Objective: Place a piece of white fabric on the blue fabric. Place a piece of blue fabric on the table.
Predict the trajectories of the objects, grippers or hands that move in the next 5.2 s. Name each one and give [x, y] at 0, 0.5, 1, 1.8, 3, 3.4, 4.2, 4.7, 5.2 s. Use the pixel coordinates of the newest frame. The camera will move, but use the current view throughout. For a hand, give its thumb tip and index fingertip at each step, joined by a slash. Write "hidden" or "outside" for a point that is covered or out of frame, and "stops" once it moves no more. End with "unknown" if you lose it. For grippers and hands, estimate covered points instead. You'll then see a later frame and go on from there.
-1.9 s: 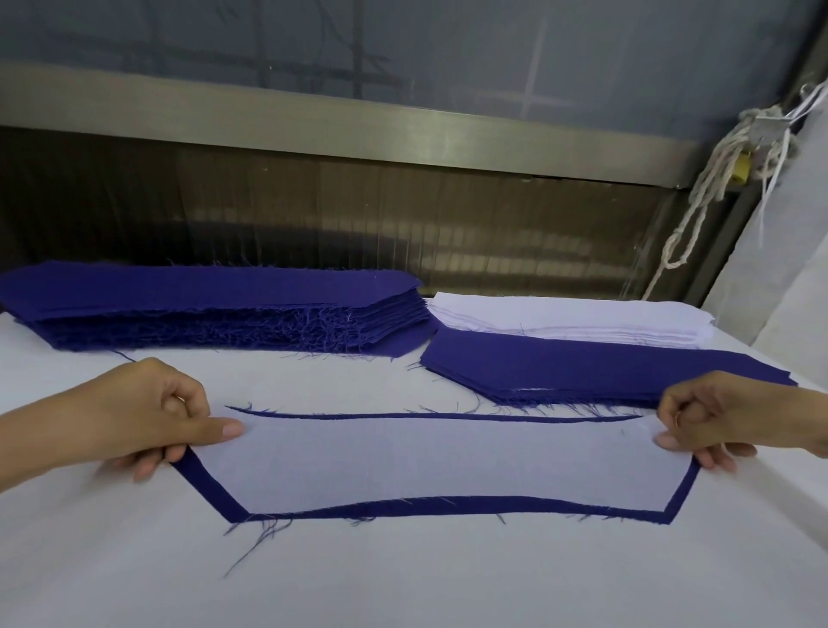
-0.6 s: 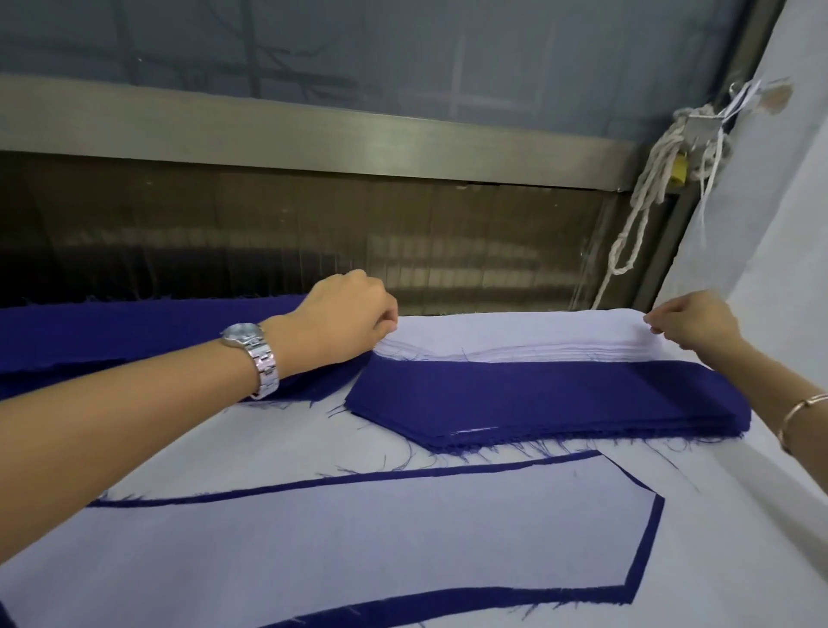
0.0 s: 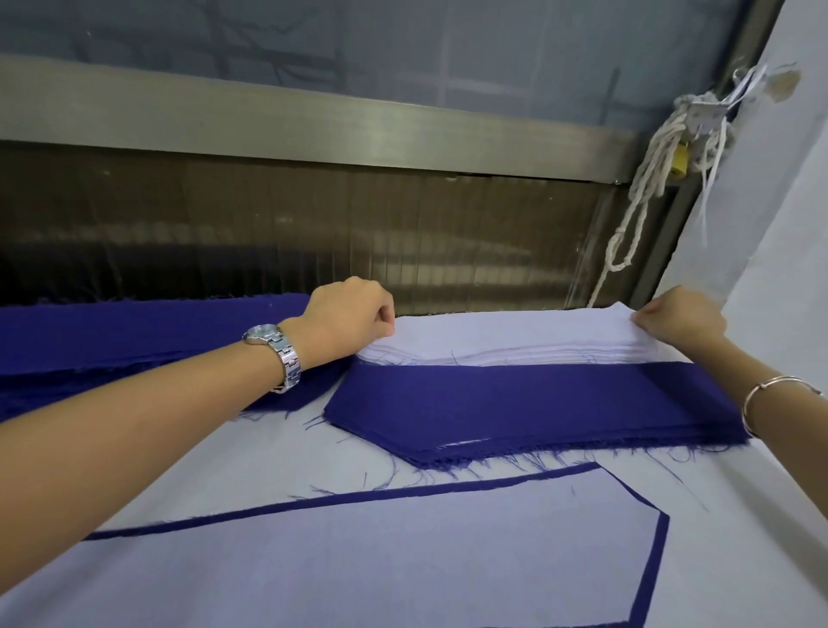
white fabric piece: [511, 330] [511, 330] [517, 329] [466, 319] [359, 544] [364, 541] [376, 530] stops
left hand: [391, 320]/[391, 322] [394, 325]/[389, 305] [395, 319]/[390, 306] [288, 284]/[290, 291] outside/[38, 555] outside outside outside [60, 313]/[62, 304]
right hand: [635, 311]/[647, 324] [644, 319]/[646, 291] [665, 310]/[656, 313] [649, 316]/[652, 321] [597, 495]/[613, 493] [597, 492]/[600, 483] [610, 479]/[621, 461] [497, 393]/[510, 407] [302, 295]/[307, 301]

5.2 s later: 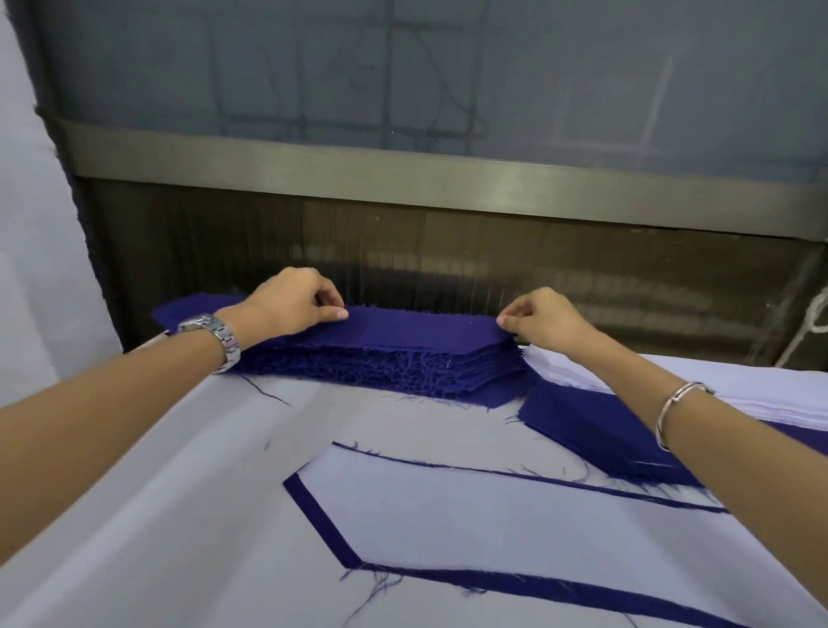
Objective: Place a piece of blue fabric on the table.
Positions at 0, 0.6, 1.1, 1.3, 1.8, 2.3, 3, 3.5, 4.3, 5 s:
blue fabric piece: [356, 326] [355, 327] [356, 327] [357, 323] [354, 322] [373, 301] [580, 485] [574, 542] [565, 541] [575, 544]
left hand: [346, 312]/[342, 306] [353, 321]/[354, 307] [352, 321]/[354, 306] [353, 319]/[354, 284] [305, 307]/[302, 298] [231, 249]/[226, 242] [347, 395]/[338, 414] [347, 451]/[292, 462] [333, 459]/[278, 463] [327, 480]/[278, 457]
right hand: [497, 318]/[497, 324] [488, 314]/[489, 306] [495, 303]/[491, 293] [501, 297]/[502, 296] [499, 308]/[497, 291] [561, 276]/[556, 273] [823, 490]/outside [799, 524]/[826, 530] [813, 538]/outside outside/[816, 544]

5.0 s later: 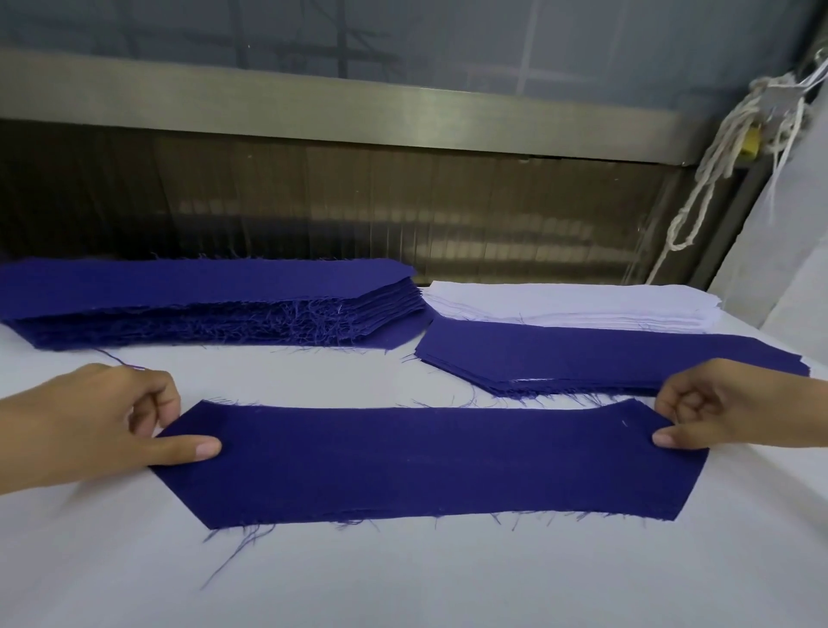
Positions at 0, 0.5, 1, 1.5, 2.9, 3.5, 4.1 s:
blue fabric piece: [437, 461] [439, 459] [436, 461] [469, 394] [605, 355] [589, 354] [589, 354]
left hand: [197, 445]/[148, 430] [197, 453]/[229, 383] [208, 444]/[218, 420] [235, 405]/[255, 388] [453, 336]/[435, 344] [424, 341]/[402, 360] [271, 259]/[266, 265]
right hand: [670, 437]/[657, 426] [655, 439]/[652, 430] [651, 435]/[633, 422] [680, 365]/[655, 363] [770, 348]/[791, 370] [801, 358]/[825, 345] [500, 282]/[490, 285]

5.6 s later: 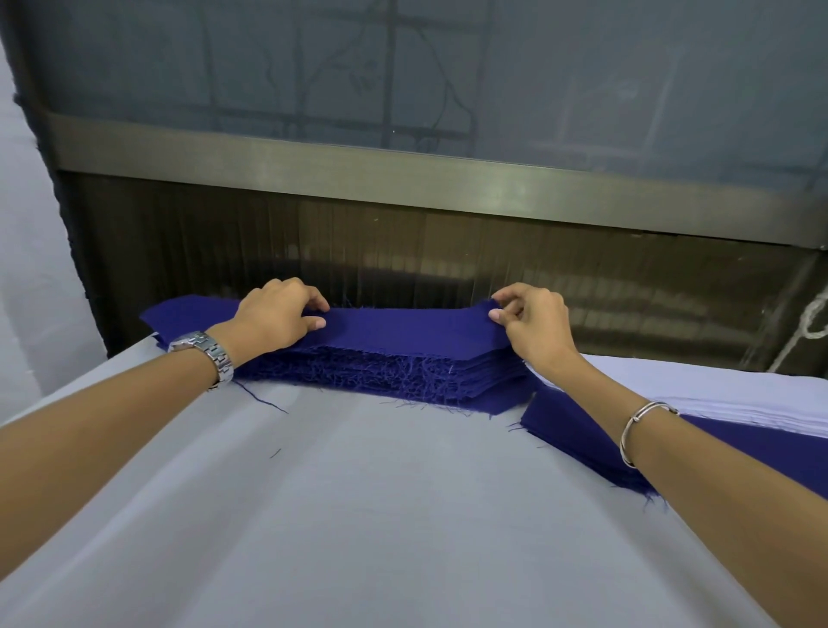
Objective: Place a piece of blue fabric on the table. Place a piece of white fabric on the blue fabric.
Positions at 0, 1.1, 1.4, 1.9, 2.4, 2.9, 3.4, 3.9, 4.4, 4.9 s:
blue fabric piece: [343, 328] [368, 312] [439, 339] [532, 517] [533, 532] [531, 532] [521, 552] stops
left hand: [320, 319]/[326, 303] [257, 284]/[255, 273] [274, 293]/[281, 296] [340, 447]/[317, 464] [337, 470]/[276, 459] [325, 467]/[264, 445] [512, 371]/[508, 374] [582, 351]/[571, 346] [562, 364]/[557, 346] [559, 368]/[555, 347]
right hand: [496, 312]/[496, 297] [541, 290]/[549, 290] [638, 334]/[641, 332] [774, 514]/[786, 516] [799, 541]/[823, 540] [794, 539]/outside [801, 394]/[803, 403] outside outside outside

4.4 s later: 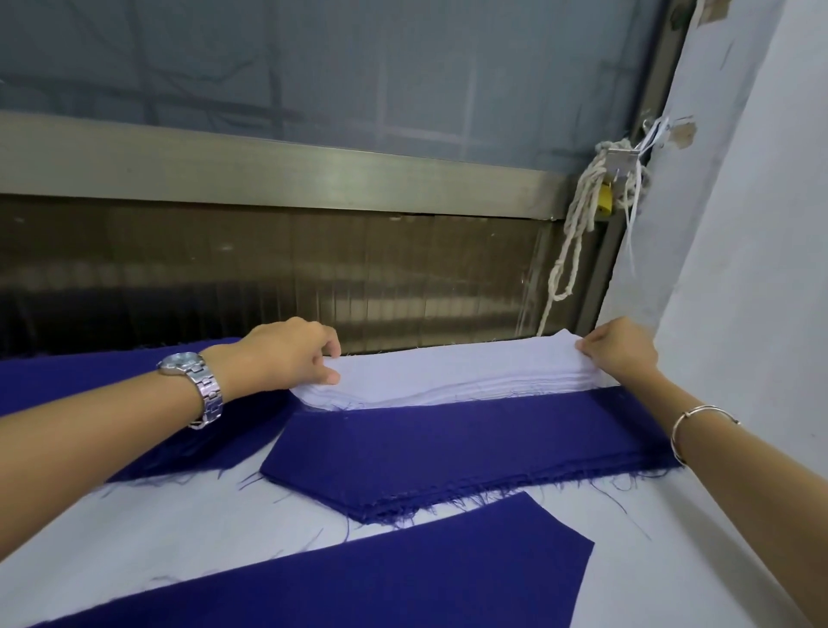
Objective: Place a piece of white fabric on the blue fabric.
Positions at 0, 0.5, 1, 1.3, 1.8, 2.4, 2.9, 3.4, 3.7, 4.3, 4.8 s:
white fabric piece: [455, 363] [454, 363] [460, 363] [454, 332] [329, 428] outside outside outside outside stops
left hand: [339, 373]/[338, 351] [338, 377]/[339, 351] [344, 365]/[337, 352] [318, 304]/[304, 319] [85, 420]/[77, 456] outside outside outside outside [122, 436]/[125, 429] [325, 350]/[328, 349]
right hand: [581, 341]/[583, 351] [580, 329]/[585, 314] [596, 336]/[595, 333] [605, 315]/[605, 316] [555, 366]/[562, 377] [529, 533]/[544, 520] [534, 537]/[551, 527] [537, 531]/[559, 513] [547, 514]/[570, 497] [567, 363]/[567, 374] [592, 336]/[593, 346]

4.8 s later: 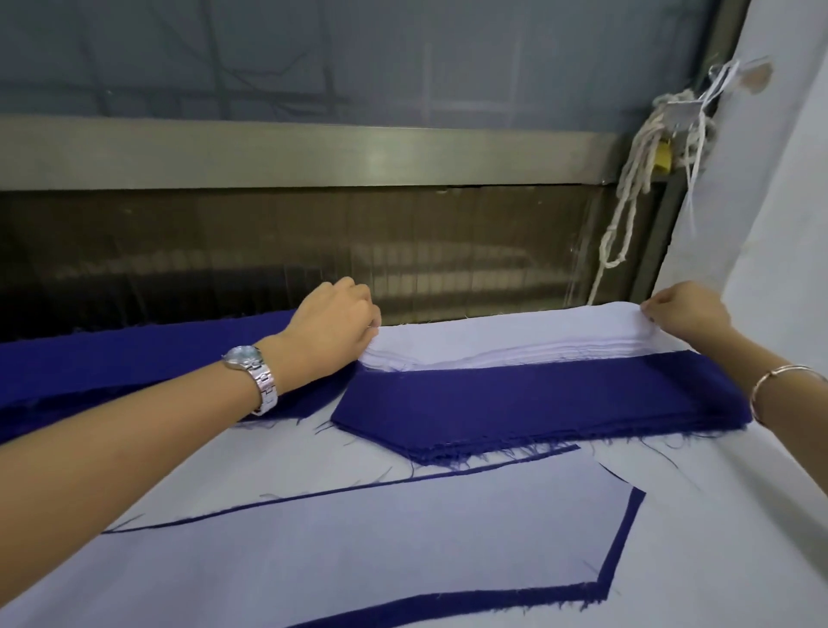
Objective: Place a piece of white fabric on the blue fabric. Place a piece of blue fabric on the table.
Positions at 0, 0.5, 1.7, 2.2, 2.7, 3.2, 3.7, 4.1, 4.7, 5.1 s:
white fabric piece: [507, 333] [503, 331] [477, 296] [359, 448] [315, 560] [316, 566] [320, 563] [288, 570] stops
left hand: [381, 318]/[382, 318] [388, 330]/[387, 330] [323, 268]/[330, 269] [123, 453]/[130, 473] [26, 589]/outside [37, 599]/outside [4, 584]/outside outside [110, 347]/[110, 333] [118, 348]/[124, 327]
right hand: [646, 303]/[648, 313] [630, 306]/[631, 312] [652, 281]/[652, 283] [601, 379]/[631, 385] [584, 464]/[596, 460] [589, 473]/[597, 462] [607, 483]/[617, 460] [501, 373]/[515, 387] [297, 311]/[308, 313] [293, 313]/[297, 294]

